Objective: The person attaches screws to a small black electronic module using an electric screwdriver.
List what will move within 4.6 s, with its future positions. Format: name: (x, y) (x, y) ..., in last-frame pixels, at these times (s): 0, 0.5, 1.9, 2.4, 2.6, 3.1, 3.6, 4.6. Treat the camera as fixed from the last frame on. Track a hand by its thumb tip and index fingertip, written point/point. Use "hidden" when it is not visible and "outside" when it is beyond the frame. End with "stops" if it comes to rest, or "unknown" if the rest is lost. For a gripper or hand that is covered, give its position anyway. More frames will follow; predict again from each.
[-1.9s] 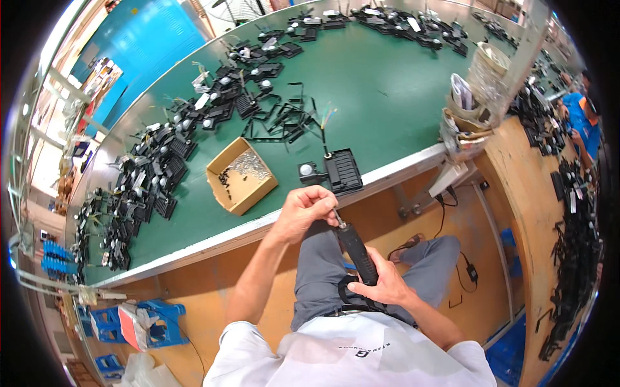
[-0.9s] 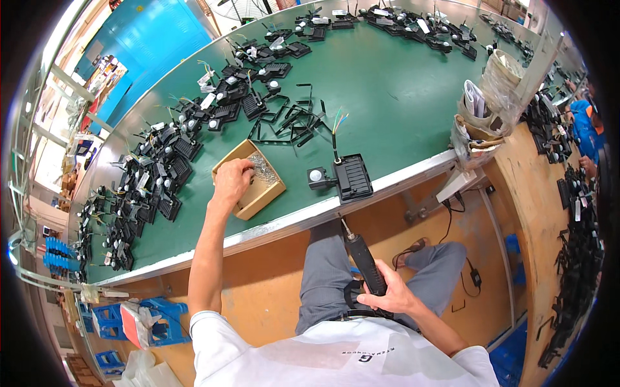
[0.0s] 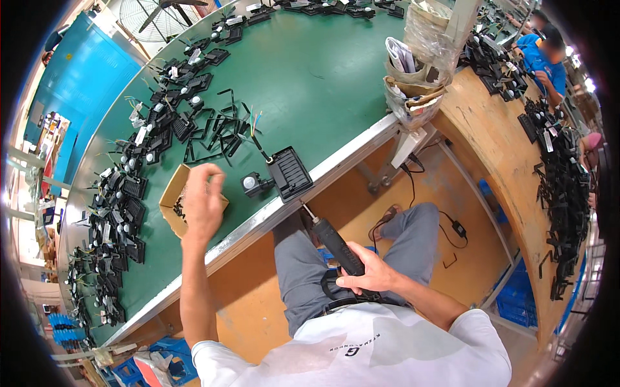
left hand: (216, 177)/(216, 176) (272, 187)/(272, 184) (292, 183)/(291, 180) (292, 186)/(290, 183) (295, 186)/(293, 182) (295, 184)/(294, 180) (293, 186)/(291, 181) (285, 189)/(292, 184)
right hand: (338, 284)/(333, 254) (343, 277)/(338, 249) (341, 268)/(333, 243) (333, 269)/(326, 239) (334, 269)/(327, 238) (332, 270)/(325, 242) (331, 272)/(321, 241) (333, 268)/(327, 247)

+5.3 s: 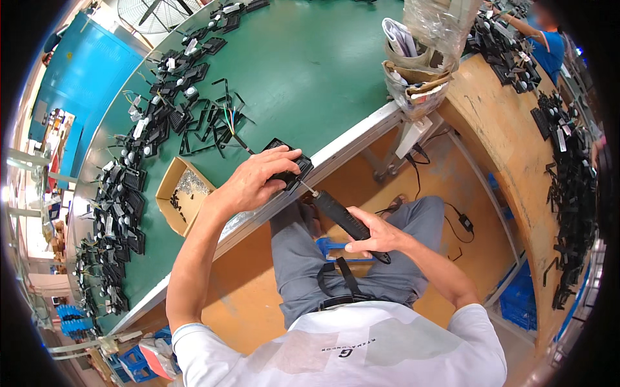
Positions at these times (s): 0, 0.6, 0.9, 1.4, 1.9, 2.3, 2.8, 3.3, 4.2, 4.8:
black electric screwdriver: (344, 219) (350, 215) (353, 214) (356, 221) (349, 220) (356, 200) (364, 260) (368, 250) (401, 239) (401, 241)
black floodlight module with sensor and wires: (287, 164) (289, 164) (289, 164) (288, 165) (286, 162) (288, 159) (324, 108) hidden hidden hidden
black floodlight module with sensor and white tag: hidden hidden hidden hidden hidden hidden hidden (508, 74) (508, 74) (518, 100)
left hand: (281, 187)/(294, 172) (283, 188)/(301, 158) (285, 188)/(300, 161) (286, 187)/(287, 173) (284, 185)/(287, 170) (288, 183)/(290, 168) (321, 124)/(326, 115) (258, 69)/(266, 52) (497, 76)/(493, 68) (521, 87)/(515, 88)
right hand: (348, 250)/(337, 221) (356, 248)/(346, 215) (359, 245)/(350, 208) (361, 255)/(354, 232) (350, 253)/(352, 232) (369, 234)/(363, 200) (366, 289)/(370, 257) (365, 277)/(367, 253) (399, 252)/(390, 244) (397, 250)/(394, 252)

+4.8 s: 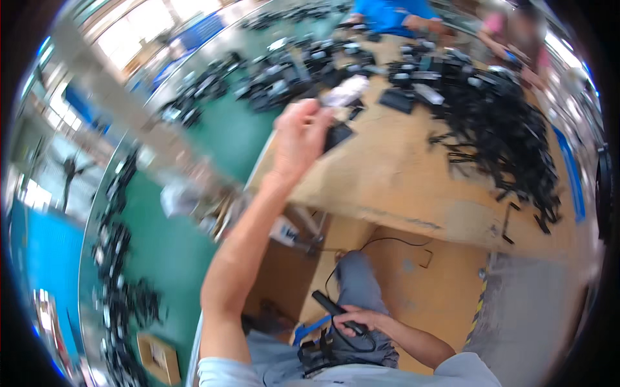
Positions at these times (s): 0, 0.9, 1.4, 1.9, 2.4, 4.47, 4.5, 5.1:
black electric screwdriver: (336, 311) (328, 307) (329, 306) (330, 305) (322, 310) (280, 353) (278, 352) (247, 358)
black floodlight module with sensor and white tag: (331, 131) (185, 321) stops
black U-shaped metal bracket: hidden hidden hidden (134, 280) (166, 321) (181, 334) stops
left hand: (330, 111)/(327, 117) (198, 316)/(189, 312) (136, 310)/(133, 305) (130, 283)/(131, 283) (177, 334)/(168, 321) (161, 349)/(159, 347) (158, 348)/(157, 346) (190, 347)/(190, 340)
right hand: (335, 321)/(336, 322) (326, 313)/(327, 310) (326, 312)/(329, 308) (327, 311)/(331, 307) (317, 314)/(323, 312) (294, 372)/(288, 357) (292, 374)/(284, 357) (265, 385)/(249, 357)

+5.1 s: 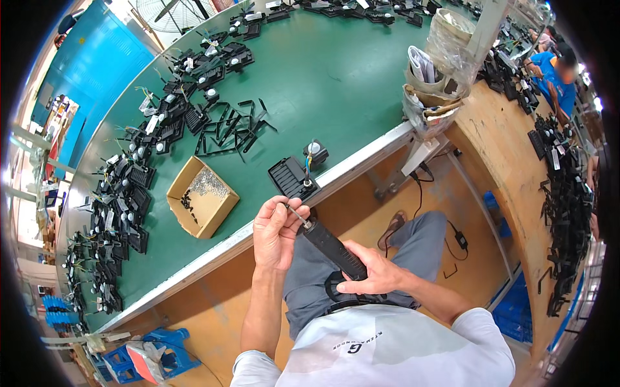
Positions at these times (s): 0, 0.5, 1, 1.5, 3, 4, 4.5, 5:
black electric screwdriver: (335, 251) (345, 253) (340, 249) (337, 253) (350, 247) (341, 245) stops
left hand: (279, 205)/(283, 198) (292, 205)/(298, 200) (297, 207)/(305, 204) (237, 200)/(237, 193) (298, 200)/(297, 198) (295, 201)/(293, 199) (295, 199)/(295, 198) (293, 189)/(295, 192)
right hand: (340, 291)/(334, 250) (367, 286)/(333, 266) (341, 285)/(338, 250) (335, 290)/(333, 255) (349, 281)/(346, 253) (340, 278)/(338, 247) (341, 278)/(334, 249) (337, 277)/(331, 244)

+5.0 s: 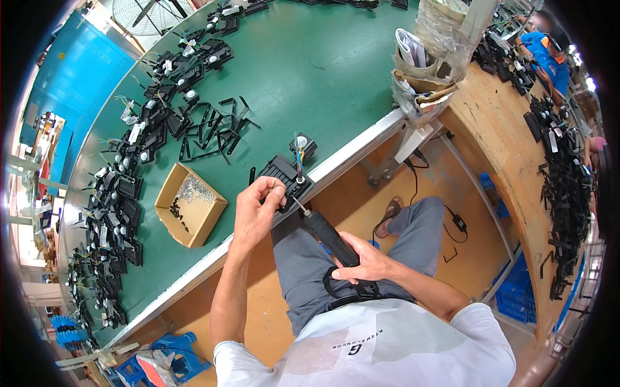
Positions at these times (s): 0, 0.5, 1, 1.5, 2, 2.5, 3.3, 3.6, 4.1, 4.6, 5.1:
black electric screwdriver: (332, 240) (332, 240) (330, 245) (336, 242) (337, 240) (339, 237) (340, 236) (341, 235) (350, 231) (358, 230) (362, 223)
black U-shaped metal bracket: (252, 178) (251, 179) (243, 190) (260, 177) stops
left hand: (281, 190)/(283, 192) (282, 192)/(285, 194) (286, 209)/(287, 194) (293, 201)/(296, 194) (291, 203)/(293, 196) (289, 202)/(289, 194) (290, 201)/(293, 190) stops
right hand: (334, 277)/(326, 243) (334, 277)/(327, 247) (331, 281)/(328, 255) (336, 278)/(332, 251) (336, 275)/(331, 247) (338, 272)/(333, 242) (339, 271)/(334, 243) (340, 270)/(334, 241) (350, 266)/(341, 238) (363, 260)/(348, 235) (367, 255)/(354, 230)

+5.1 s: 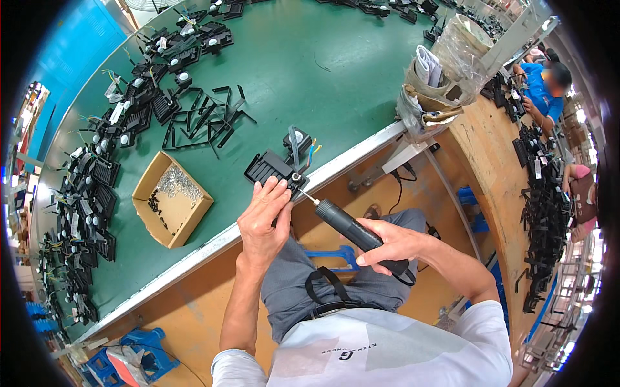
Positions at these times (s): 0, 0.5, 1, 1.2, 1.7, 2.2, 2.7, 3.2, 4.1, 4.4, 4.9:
black electric screwdriver: (356, 232) (353, 217) (357, 264) (356, 263) (352, 267) (359, 258) (346, 267) (335, 264) (333, 270) (327, 266) (328, 261)
black floodlight module with sensor and white tag: (277, 173) (274, 173) (286, 165) (291, 166) (275, 182) stops
left hand: (287, 203)/(288, 192) (283, 195)/(283, 186) (280, 158)/(277, 150) (268, 141)/(258, 135) (239, 167)/(227, 162) (148, 198)/(150, 192) (161, 208)/(161, 205) (208, 200)/(212, 193) (270, 232)/(273, 228) (281, 231)/(283, 230) (183, 191)/(183, 184)
right hand: (360, 266)/(345, 239) (368, 248)/(367, 212) (356, 295)/(359, 264) (357, 293)/(358, 263) (353, 298)/(353, 268) (359, 285)/(352, 262) (347, 294)/(340, 270) (338, 301)/(327, 268) (347, 307)/(326, 276) (333, 301)/(324, 270) (329, 299)/(323, 264)

